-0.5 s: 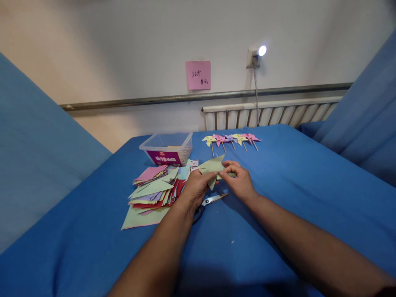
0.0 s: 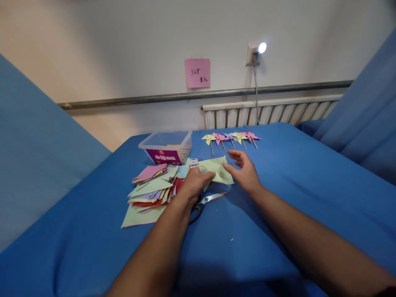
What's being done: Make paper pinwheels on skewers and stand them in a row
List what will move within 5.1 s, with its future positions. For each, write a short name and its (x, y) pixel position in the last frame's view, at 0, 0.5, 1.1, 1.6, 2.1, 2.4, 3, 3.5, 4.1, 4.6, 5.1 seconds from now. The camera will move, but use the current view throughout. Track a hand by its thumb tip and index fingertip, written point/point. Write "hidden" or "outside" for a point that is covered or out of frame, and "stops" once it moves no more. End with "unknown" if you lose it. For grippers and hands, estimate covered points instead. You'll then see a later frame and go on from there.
light green paper pinwheel: (217, 171) (219, 178) (221, 168) (219, 170) (208, 165) (211, 166) (213, 166) stops
left hand: (217, 175)/(218, 170) (218, 183)/(220, 180) (221, 170)/(217, 172) (220, 174)/(218, 175) (210, 168)/(210, 161) (215, 170)/(213, 168) (219, 171)/(217, 168) stops
right hand: (224, 166)/(229, 154) (218, 180)/(217, 171) (224, 167)/(225, 165) (220, 170)/(223, 166) (217, 183)/(212, 177) (218, 175)/(218, 177) (225, 170)/(226, 174) stops

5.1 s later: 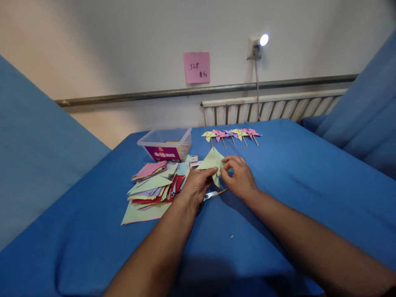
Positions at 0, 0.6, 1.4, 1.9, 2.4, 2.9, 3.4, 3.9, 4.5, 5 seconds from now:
light green paper pinwheel: (213, 164) (217, 168) (221, 171) (224, 166) (222, 168) (210, 163) (215, 164) (216, 166) (215, 168) (221, 180)
left hand: (221, 169)/(218, 166) (221, 174)/(221, 173) (219, 175)/(216, 176) (221, 168)/(218, 169) (220, 170)/(218, 167) (208, 164)/(207, 159) (216, 168)/(213, 164) (219, 169)/(217, 168) (219, 169)/(215, 171) (220, 181)/(218, 182)
right hand: (223, 170)/(224, 173) (227, 161)/(234, 146) (218, 173)/(221, 165) (224, 164)/(227, 161) (221, 167)/(225, 163) (217, 179)/(213, 172) (221, 170)/(222, 173) (222, 169)/(223, 173) (220, 170)/(223, 172) (221, 180)/(218, 166)

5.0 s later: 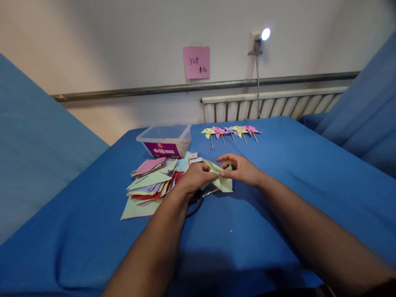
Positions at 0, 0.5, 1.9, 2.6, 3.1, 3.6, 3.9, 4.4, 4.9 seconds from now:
light green paper pinwheel: (220, 176) (221, 166) (210, 161) (214, 161) (215, 161) (215, 161) (216, 162) stops
left hand: (219, 177)/(217, 178) (217, 164)/(214, 162) (212, 164)/(209, 158) (218, 164)/(213, 166) (218, 165)/(211, 167) (218, 165)/(211, 168) (219, 165)/(212, 167) stops
right hand: (220, 176)/(217, 162) (220, 163)/(223, 158) (214, 172)/(213, 172) (219, 166)/(221, 171) (218, 166)/(221, 171) (218, 165)/(221, 171) (218, 166)/(221, 171) (219, 165)/(222, 171) (218, 165)/(223, 158)

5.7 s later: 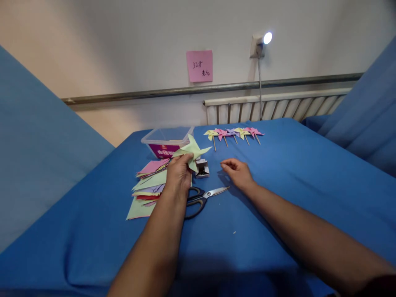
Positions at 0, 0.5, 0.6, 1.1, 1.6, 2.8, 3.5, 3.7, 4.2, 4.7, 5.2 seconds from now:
light green paper pinwheel: (194, 152) (194, 153) (195, 153) (197, 154) (198, 154) (197, 154) (203, 156) (206, 156) (210, 158) (212, 160) (214, 160)
left hand: (195, 154)/(191, 152) (197, 154)/(193, 154) (197, 155)/(193, 153) (199, 156)/(194, 155) (200, 156)/(194, 155) (200, 156)/(195, 155) (204, 158)/(201, 157) (207, 159)/(204, 159) (211, 160)/(207, 160) (213, 161)/(210, 162) (214, 162)/(210, 163)
right hand: (221, 165)/(221, 165) (202, 173)/(203, 171) (202, 174)/(204, 172) (204, 171)/(205, 169) (206, 171)/(204, 171) (208, 165)/(207, 165) (223, 165)/(219, 164) (231, 170)/(228, 171) (232, 173)/(229, 173) (232, 170)/(232, 172) (232, 169)/(231, 171)

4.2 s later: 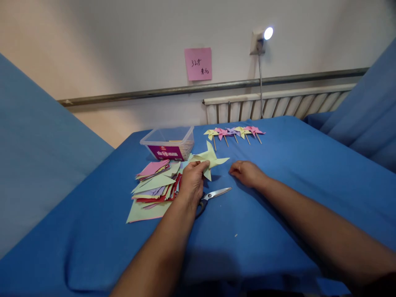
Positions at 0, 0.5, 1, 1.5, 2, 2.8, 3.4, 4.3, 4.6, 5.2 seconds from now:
light green paper pinwheel: (210, 159) (213, 161) (214, 161) (214, 162) (221, 161) stops
left hand: (211, 161)/(208, 161) (214, 163)/(210, 164) (215, 164)/(211, 164) (215, 164)/(211, 165) (222, 167)/(219, 168) (226, 167)/(220, 170) stops
right hand: (234, 173)/(230, 174) (233, 171)/(233, 172) (233, 169)/(232, 171) (234, 167)/(235, 168) (226, 168)/(226, 170) stops

